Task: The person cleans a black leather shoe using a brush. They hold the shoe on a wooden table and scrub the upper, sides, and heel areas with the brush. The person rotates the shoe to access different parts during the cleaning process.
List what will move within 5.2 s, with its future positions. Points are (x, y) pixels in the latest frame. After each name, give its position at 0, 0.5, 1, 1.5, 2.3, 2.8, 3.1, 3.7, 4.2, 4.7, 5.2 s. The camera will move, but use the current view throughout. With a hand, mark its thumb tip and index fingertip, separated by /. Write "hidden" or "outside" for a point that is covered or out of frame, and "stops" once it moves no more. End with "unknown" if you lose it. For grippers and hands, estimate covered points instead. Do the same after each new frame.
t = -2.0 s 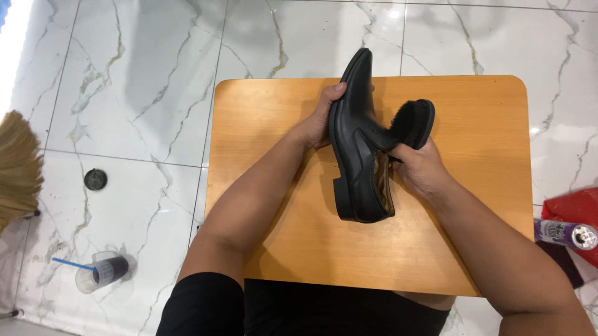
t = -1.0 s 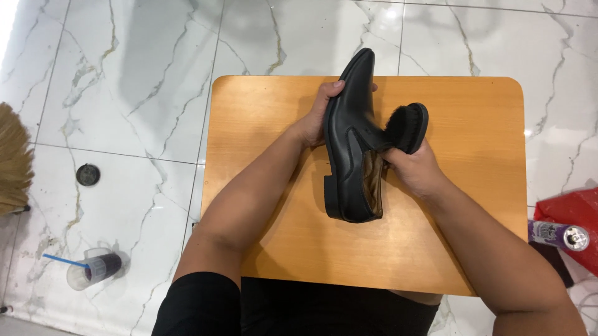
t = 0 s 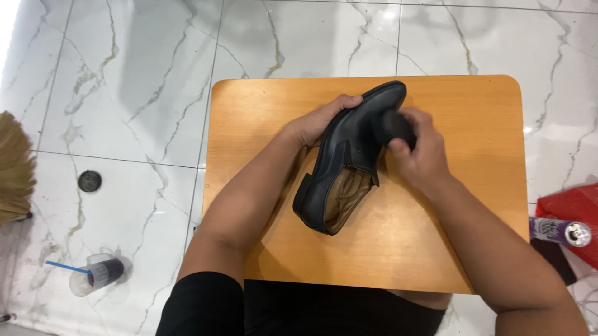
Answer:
black leather shoe: (348, 155) (348, 152) (352, 153) (341, 164) (356, 176) (349, 174) (353, 177) (360, 176) (351, 158) (347, 131) (345, 147)
black shoe brush: (396, 129) (418, 110) (399, 124) (392, 125) (396, 130) (356, 203) (384, 137) (416, 110) (410, 118) (377, 146) (380, 146)
left hand: (352, 98)/(372, 112) (351, 93)/(369, 106) (355, 94)/(376, 100) (355, 102)/(377, 96) (378, 109)/(395, 96) (376, 109)/(394, 97) (377, 115)/(393, 100) (374, 139)/(393, 99) (365, 112)/(376, 97) (342, 73)/(349, 62) (358, 93)/(365, 81)
right hand: (389, 142)/(402, 110) (411, 111)/(428, 94) (393, 136)/(404, 105) (380, 140)/(401, 105) (385, 143)/(401, 109) (338, 228)/(332, 198) (369, 153)/(384, 110) (434, 103)/(421, 95) (428, 112)/(410, 101) (373, 160)/(384, 129) (371, 164)/(386, 123)

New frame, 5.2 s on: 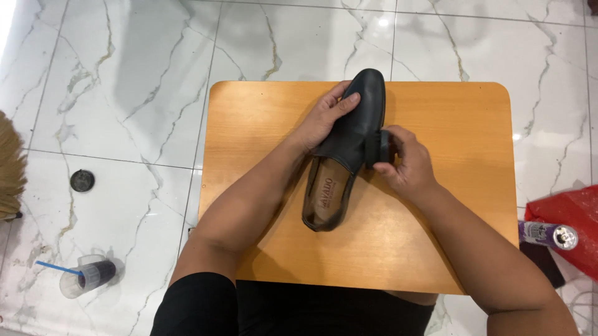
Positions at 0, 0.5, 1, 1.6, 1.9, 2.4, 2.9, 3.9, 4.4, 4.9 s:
black leather shoe: (343, 149) (361, 178) (359, 182) (354, 181) (345, 175) (346, 179) (346, 182) (346, 188) stops
black shoe brush: (377, 148) (411, 122) (404, 121) (399, 121) (386, 126) (380, 132) (395, 129) (384, 133) (376, 138) (377, 136)
left hand: (355, 96)/(361, 85) (371, 135)/(385, 116) (368, 142)/(381, 119) (366, 125)/(379, 116) (359, 107)/(365, 105) (352, 98)/(366, 110) (354, 95)/(368, 118) (373, 100)/(358, 127) (370, 102)/(364, 125) (358, 126)/(368, 120)
right hand: (368, 166)/(383, 125) (414, 122)/(413, 104) (415, 112)/(404, 106) (405, 113)/(398, 106) (391, 122)/(388, 110) (382, 129)/(385, 114) (400, 123)/(399, 111) (388, 130)/(389, 115) (376, 138)/(382, 118) (380, 133)/(382, 117)

